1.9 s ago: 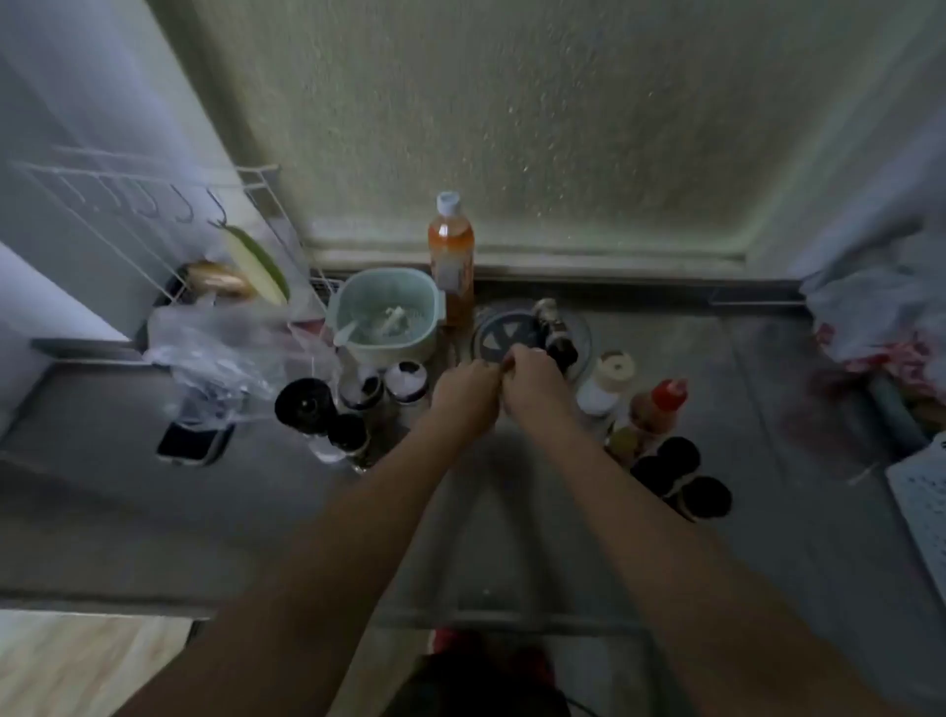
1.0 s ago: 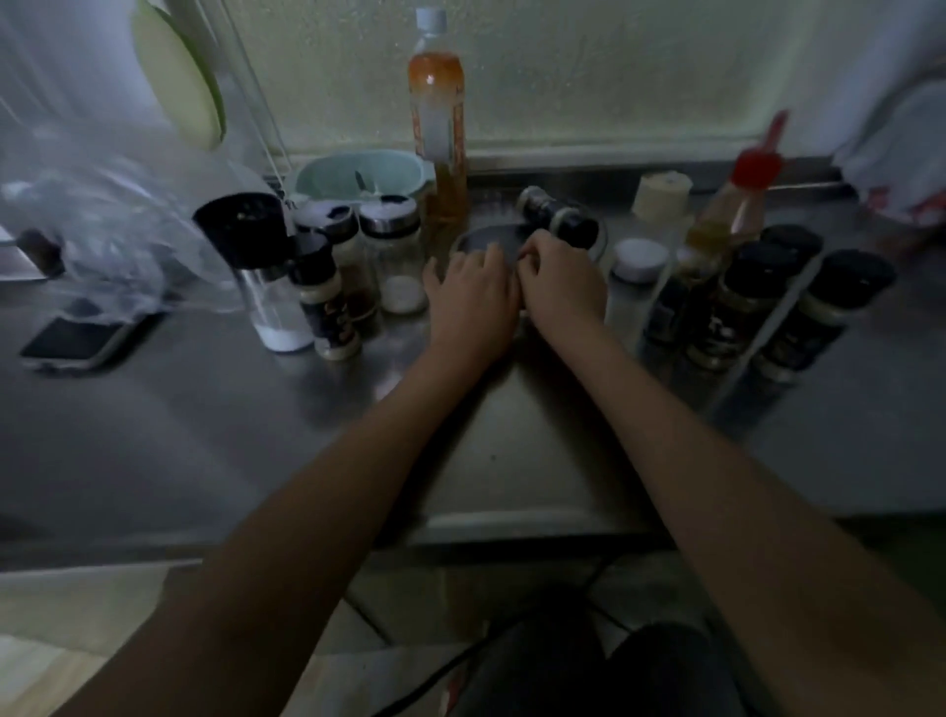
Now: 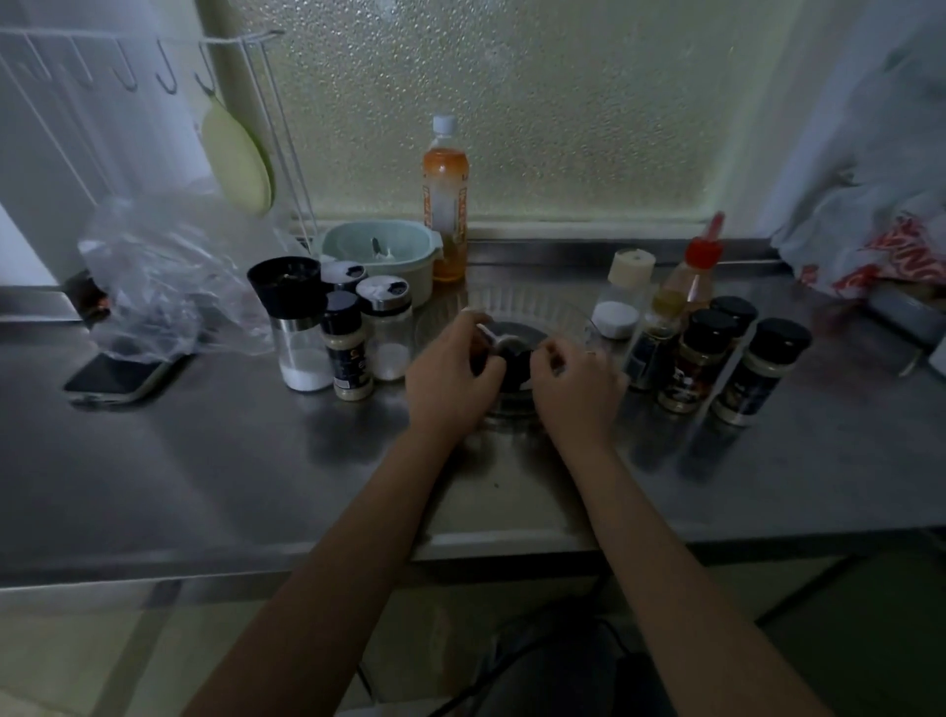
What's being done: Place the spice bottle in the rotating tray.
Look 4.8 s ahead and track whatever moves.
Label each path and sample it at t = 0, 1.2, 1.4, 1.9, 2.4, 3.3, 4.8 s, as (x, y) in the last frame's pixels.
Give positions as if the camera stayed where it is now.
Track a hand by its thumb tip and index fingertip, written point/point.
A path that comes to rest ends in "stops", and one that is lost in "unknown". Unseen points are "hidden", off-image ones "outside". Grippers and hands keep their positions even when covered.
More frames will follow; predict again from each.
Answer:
black-capped spice bottle with dark label: (503, 349) (508, 335) (504, 327) (495, 323) (488, 318) (523, 279) (523, 279)
black-capped brown spice bottle: (695, 361) (695, 361) (695, 357) (695, 345) (551, 325) (480, 314) (480, 314)
black-capped pale spice bottle: (346, 346) (346, 346) (346, 346) (346, 346) (346, 346) (349, 325) (484, 270)
slim gold-capped bottle: (653, 340) (653, 340) (653, 340) (653, 340) (653, 340) (650, 329) (509, 324)
black-capped beige spice bottle: (758, 371) (758, 371) (758, 371) (758, 371) (758, 371) (758, 371) (711, 330)
left hand: (497, 350)/(491, 327) (514, 350)/(499, 319) (507, 338)/(489, 300) (495, 317)/(479, 268) (505, 317)/(471, 268) (370, 322)/(320, 295) (419, 320)/(356, 307)
right hand: (544, 347)/(541, 356) (587, 336)/(604, 310) (644, 341)/(695, 296) (659, 355)/(735, 335) (529, 333)/(575, 286) (628, 330)/(673, 311) (678, 319)/(731, 318)

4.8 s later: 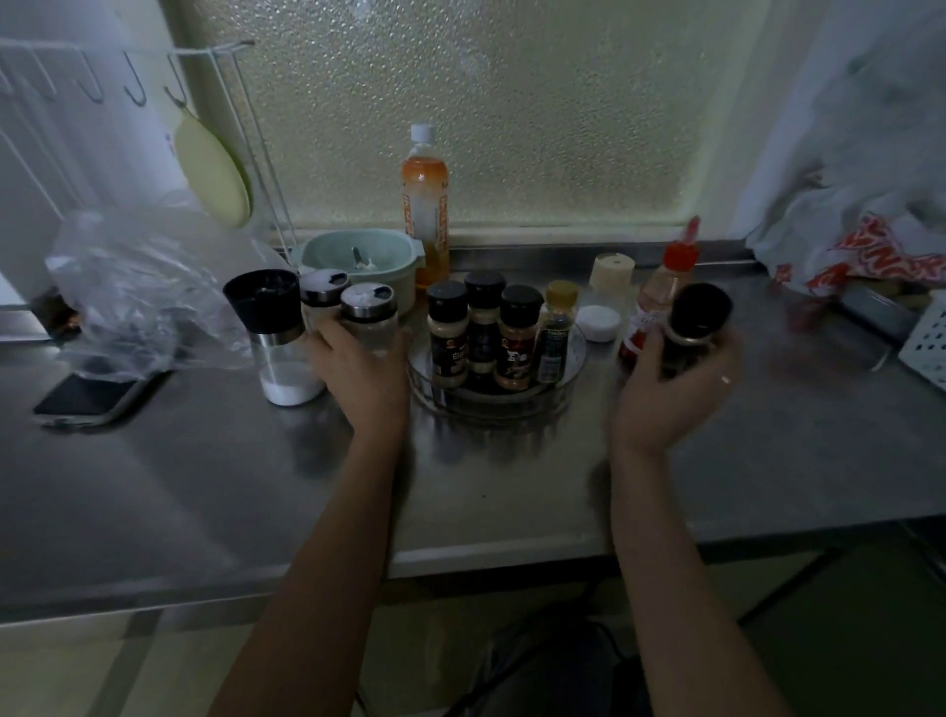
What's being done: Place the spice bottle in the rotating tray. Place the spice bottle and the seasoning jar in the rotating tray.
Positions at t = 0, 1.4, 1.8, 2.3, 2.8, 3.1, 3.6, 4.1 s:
silver-lidded glass jar of white seasoning: (371, 325) (452, 254) stops
black-capped beige spice bottle: (690, 334) (517, 355) stops
black-capped red spice bottle: hidden (692, 332) (616, 306) (553, 333) stops
sauce squeeze bottle with red nozzle: (659, 299) (659, 299) (659, 299) (659, 299) (627, 275) (578, 280) (561, 279) (561, 279)
clear shaker with cream cap: (605, 297) (605, 297) (605, 297) (605, 297) (605, 297) (605, 297) (605, 297) (608, 268)
left hand: (403, 330)/(338, 319) (422, 357)/(404, 346) (420, 350)/(403, 332) (416, 346)/(410, 328) (406, 346)/(408, 322) (407, 345)/(411, 321) (326, 335)/(237, 287) (311, 334)/(247, 329)
right hand: (658, 324)/(709, 321) (664, 337)/(708, 328) (587, 326)/(629, 293) (665, 311)/(700, 293) (598, 303)/(633, 284) (563, 316)/(570, 303) (589, 304)/(648, 270) (583, 286)/(606, 272)

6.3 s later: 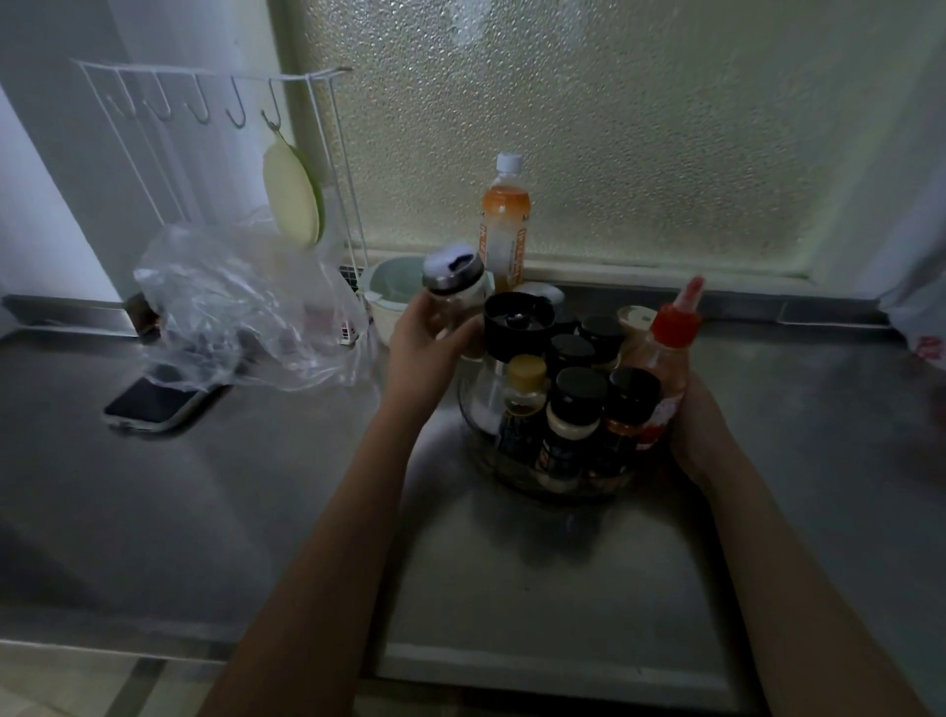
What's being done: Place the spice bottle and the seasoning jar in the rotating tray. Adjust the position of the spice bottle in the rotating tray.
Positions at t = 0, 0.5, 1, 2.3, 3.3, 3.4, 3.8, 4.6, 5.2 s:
slim gold-capped bottle: (522, 412) (522, 412) (522, 412) (522, 412) (477, 372) (477, 374) (480, 371) (475, 361) (473, 361)
silver-lidded glass jar of brown seasoning: (457, 296) (504, 295) hidden (552, 300) stops
left hand: (477, 322)/(463, 296) (486, 359)/(490, 313) (471, 374)/(482, 350) (481, 323)/(514, 319) (519, 346)/(507, 317) (525, 344)/(509, 314) (521, 352)/(512, 325) (514, 353)/(497, 318) (514, 357)/(498, 337)

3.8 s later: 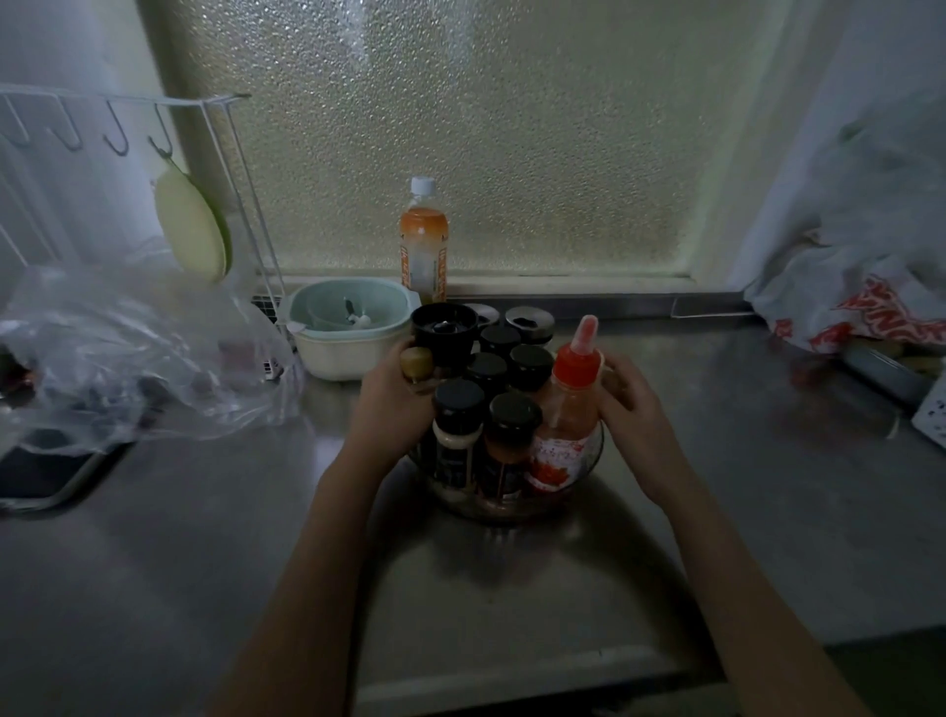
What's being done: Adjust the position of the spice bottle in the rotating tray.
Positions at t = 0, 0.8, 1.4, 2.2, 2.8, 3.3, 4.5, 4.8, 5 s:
black-capped red spice bottle: (507, 448) (507, 448) (507, 448) (507, 448) (519, 444) (536, 413) (497, 438) (508, 441) (508, 441)
sauce squeeze bottle with red nozzle: (566, 414) (566, 414) (566, 414) (563, 414) (602, 400) (625, 401) (555, 420) (563, 420) (568, 418)
left hand: (458, 369)/(447, 343) (452, 371)/(431, 338) (451, 374)/(434, 356) (411, 352)/(402, 329) (559, 426)/(515, 388) (568, 381)/(538, 336) (486, 408)/(445, 366) (489, 405)/(439, 364) (479, 402)/(427, 376)
right hand: (580, 384)/(575, 359) (562, 365)/(579, 324) (532, 360)/(524, 329) (535, 387)/(537, 364) (605, 357)/(602, 344) (643, 353)/(637, 340) (533, 432)/(564, 383) (544, 430)/(576, 381) (551, 427)/(588, 372)

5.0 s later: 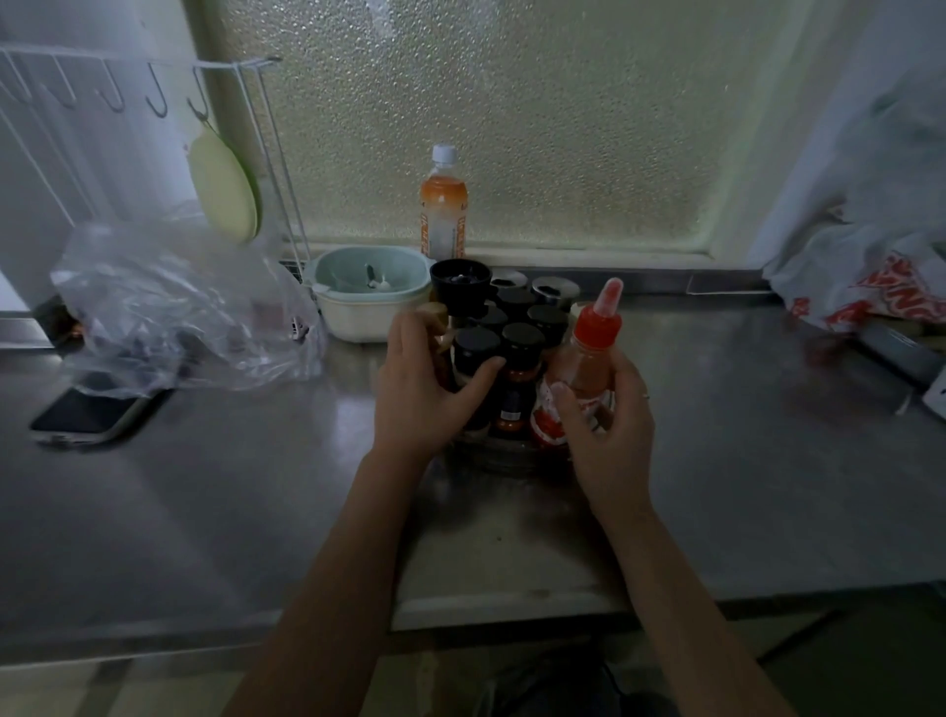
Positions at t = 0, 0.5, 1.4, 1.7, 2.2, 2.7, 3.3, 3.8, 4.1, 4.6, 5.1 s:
clear round rotating tray: (513, 411) (513, 411) (513, 411) (513, 411) (512, 409) (513, 408) (513, 409) (513, 409) (513, 410) (526, 371) (523, 318)
slim gold-capped bottle: (435, 340) (438, 346) (440, 349) (445, 356) (466, 367) stops
black-capped beige spice bottle: (475, 380) (483, 388) (483, 388) (483, 388) (517, 392) stops
sauce squeeze bottle with red nozzle: (578, 374) (575, 370) (604, 360) (592, 355) (599, 342) stops
left hand: (494, 357)/(446, 332) (455, 333)/(444, 340) (463, 333)/(446, 327) (452, 341)/(442, 335) (473, 366)/(452, 361) (453, 374)/(440, 375) (484, 386)/(455, 360) (486, 388)/(453, 358) (491, 393)/(462, 351) (524, 416)/(487, 385) (521, 357)/(490, 325)
right hand: (561, 381)/(598, 332) (560, 383)/(592, 337) (592, 361)/(632, 328) (580, 371)/(626, 335) (491, 419)/(530, 372) (519, 414)/(541, 421) (517, 418)/(544, 435) (509, 418)/(535, 437) (507, 430)/(533, 439) (540, 411)/(568, 409) (534, 351)/(555, 345)

